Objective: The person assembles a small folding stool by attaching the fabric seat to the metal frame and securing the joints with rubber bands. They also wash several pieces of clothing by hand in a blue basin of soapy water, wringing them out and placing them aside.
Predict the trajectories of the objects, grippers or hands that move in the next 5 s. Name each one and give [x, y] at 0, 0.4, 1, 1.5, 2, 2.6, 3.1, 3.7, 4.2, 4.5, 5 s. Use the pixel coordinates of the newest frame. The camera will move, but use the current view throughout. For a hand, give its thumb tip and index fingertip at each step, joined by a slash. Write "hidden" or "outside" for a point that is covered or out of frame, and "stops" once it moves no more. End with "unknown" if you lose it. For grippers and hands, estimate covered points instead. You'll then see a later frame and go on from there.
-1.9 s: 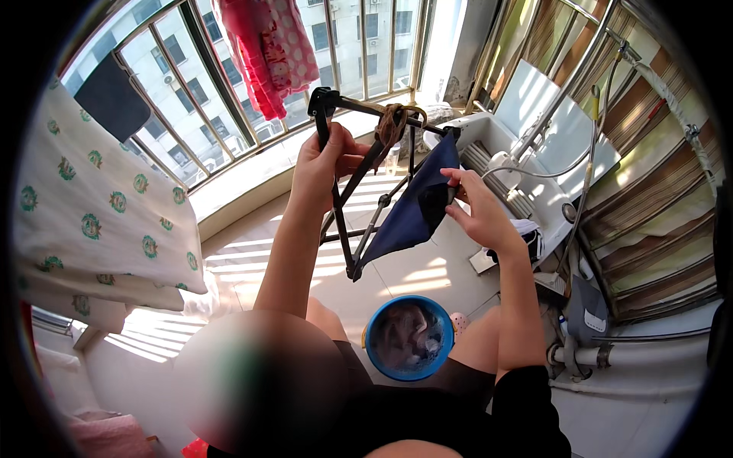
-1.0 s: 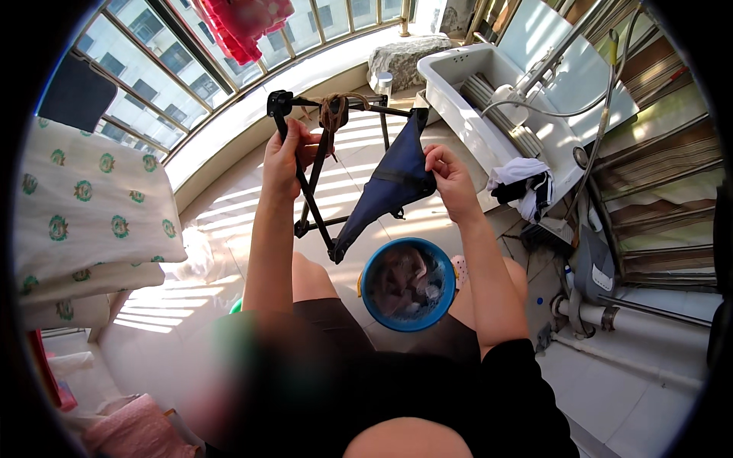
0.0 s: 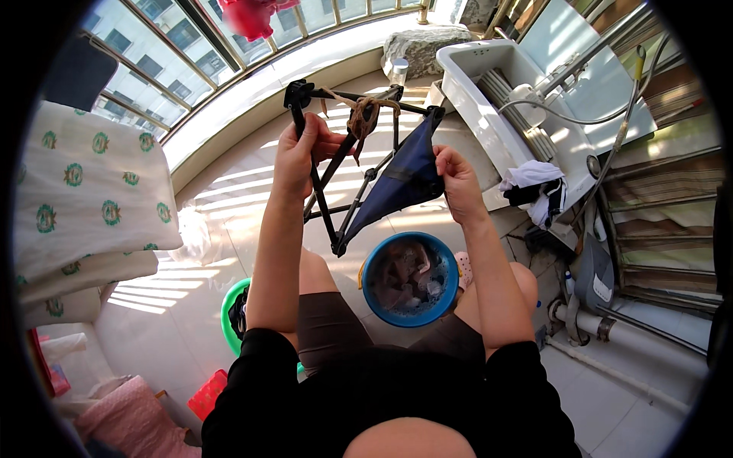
folding stool with floral fabric seat: [369, 164] [366, 167] [367, 169] [374, 178] [368, 179] [360, 175] [349, 165] [358, 162] [355, 170] [358, 164] [355, 162]
left hand: [308, 115]/[323, 133] [318, 124]/[332, 139] [317, 129]/[331, 142] [342, 140]/[353, 155] [338, 135]/[350, 150] [283, 135]/[303, 141] [244, 166]/[249, 160] [276, 171]/[310, 176] [328, 193]/[335, 193] [293, 184]/[293, 183] [346, 176]/[342, 143]
right hand: [430, 169]/[440, 171] [415, 175]/[421, 167] [411, 167]/[412, 159] [425, 130]/[415, 135] [449, 124]/[434, 129] [470, 132]/[460, 134] [488, 136]/[452, 155] [452, 160]/[448, 150] [432, 150]/[420, 145] [416, 161]/[408, 151] [404, 162]/[399, 150]

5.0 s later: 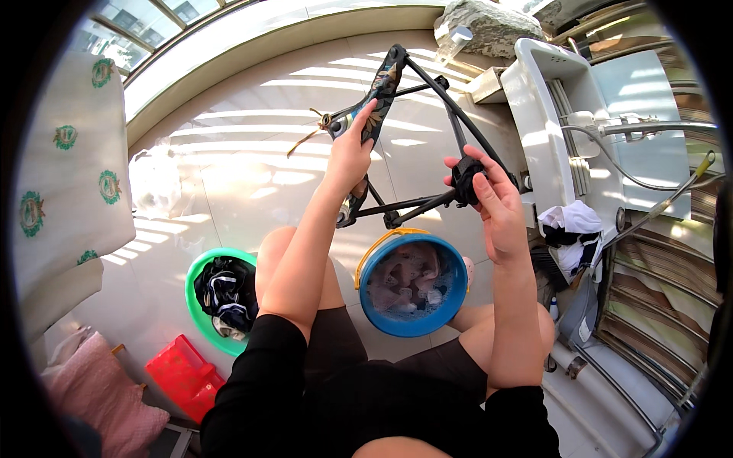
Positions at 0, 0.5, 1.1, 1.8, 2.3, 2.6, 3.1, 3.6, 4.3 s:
folding stool with floral fabric seat: [392, 140] [386, 149] [390, 151] [396, 157] [405, 151] [401, 154] [393, 155] [388, 135] [397, 123]
left hand: [368, 148]/[372, 106] [364, 124]/[362, 95] [362, 121]/[366, 95] [393, 135]/[398, 106] [426, 180]/[445, 161] [403, 157]/[404, 143] [409, 175]/[409, 155] [377, 145]/[380, 114] [380, 88]/[384, 72]
right hand: [477, 174]/[467, 150] [499, 160]/[478, 147] [493, 166]/[469, 169] [460, 180]/[457, 154] [466, 165]/[455, 152] [478, 162]/[444, 150] [443, 159]/[423, 163] [402, 141]/[401, 153] [422, 116]/[423, 121]

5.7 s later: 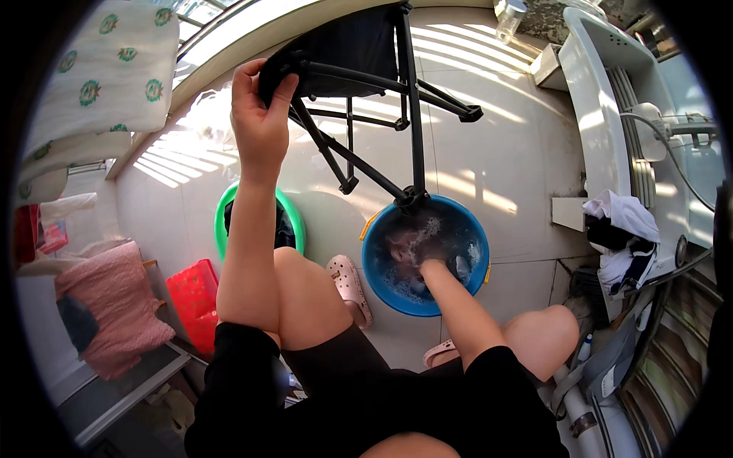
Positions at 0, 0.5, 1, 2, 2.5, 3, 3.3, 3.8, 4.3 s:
folding stool with floral fabric seat: [361, 92] [196, 339] [232, 393] [289, 380] stops
small black plastic cap: [402, 372] [402, 372] [402, 372] [402, 372] [402, 372] [404, 370] [375, 383] [342, 394] [342, 394]
small black screw fastener: [390, 380] [390, 380] [390, 380] [390, 380] [399, 373] hidden hidden hidden [332, 398]
left hand: [296, 76]/[277, 64] [123, 337]/[108, 338] [209, 414]/[206, 417] [359, 394]/[354, 393] [398, 373]/[396, 377] [412, 363]/[411, 367] [381, 377]/[378, 380] [359, 379]/[355, 377] [247, 377]/[232, 371]
right hand: [416, 247]/[422, 233] [396, 241]/[400, 229] [425, 234]/[423, 210] [450, 212]/[447, 190] [455, 211]/[454, 190] [459, 209]/[458, 190] [461, 210]/[462, 192] [425, 259]/[414, 233] [424, 219]/[417, 198]

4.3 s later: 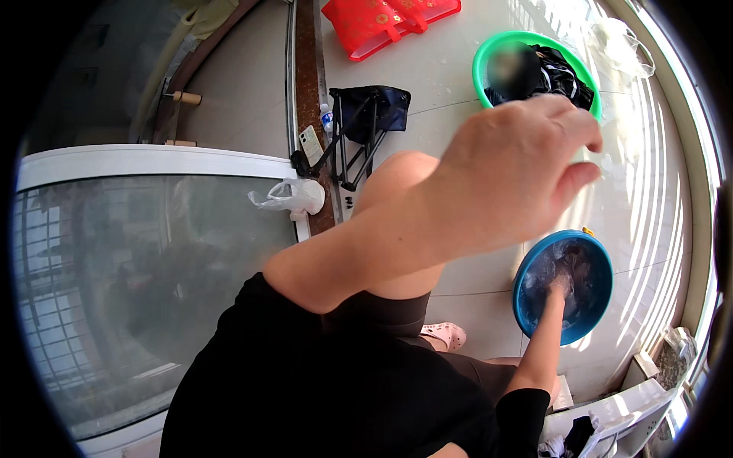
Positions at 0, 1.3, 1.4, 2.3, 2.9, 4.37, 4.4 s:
light gray sock: hidden hidden hidden [566, 284] [571, 281] [547, 283] [546, 282]
left hand: [585, 167]/[594, 144] [586, 281]/[581, 279] [571, 257]/[561, 258] [573, 256]/[571, 255] [566, 266]/[561, 265] [558, 249]/[557, 260] [559, 246]/[560, 261]
right hand: [548, 264]/[562, 254] [551, 281]/[559, 275] [566, 272]/[572, 267] [577, 291]/[587, 289] [565, 286]/[574, 281] [552, 277]/[566, 272] [555, 273]/[570, 268]

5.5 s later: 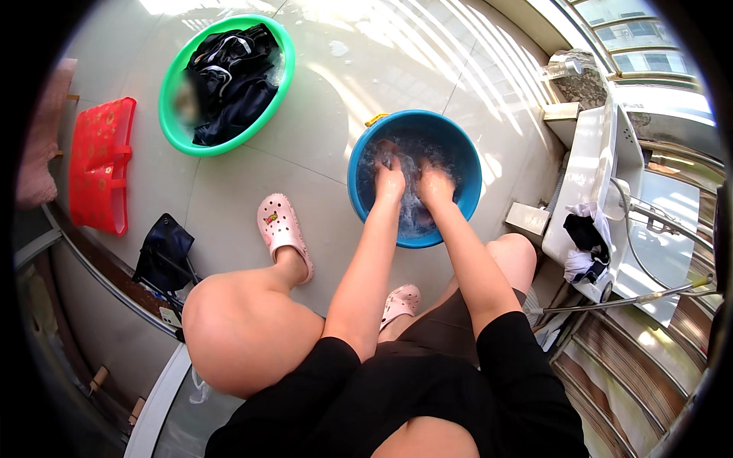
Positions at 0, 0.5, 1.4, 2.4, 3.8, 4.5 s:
light gray sock: [412, 189] [425, 144] [420, 151] [407, 177] [446, 144] [455, 165]
left hand: [395, 157]/[378, 154] [393, 147]/[380, 151] [385, 136]/[431, 159] [396, 162]/[392, 156] [422, 136]/[426, 182] [442, 146]/[471, 159]
right hand: [419, 175]/[423, 157] [445, 165]/[443, 143] [427, 171]/[423, 154] [406, 161]/[413, 146] [445, 148]/[450, 132] [471, 128]/[439, 131]

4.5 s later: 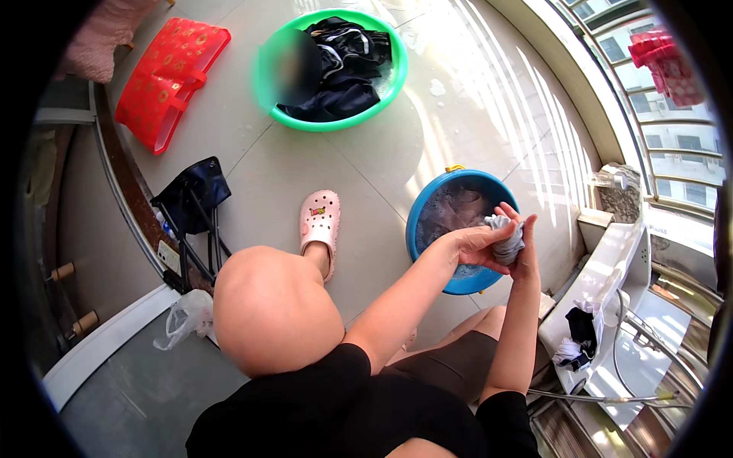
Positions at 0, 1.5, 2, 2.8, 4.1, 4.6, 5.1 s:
light gray sock: [506, 238] [571, 267] [582, 351] [590, 350] stops
pink garment: hidden hidden [483, 243] [483, 243] [487, 214] [462, 214] [453, 218]
left hand: [510, 220]/[521, 239] [503, 197]/[518, 219] [478, 202]/[485, 214] [451, 236]/[440, 231] [461, 189]/[486, 196] [447, 199]/[459, 198] [446, 184]/[459, 191]
right hand: [534, 214]/[505, 205] [592, 282]/[595, 274] [602, 359]/[598, 362] [464, 240]/[467, 228] [494, 228]/[487, 241] [476, 196]/[482, 196] [453, 225]/[455, 212]

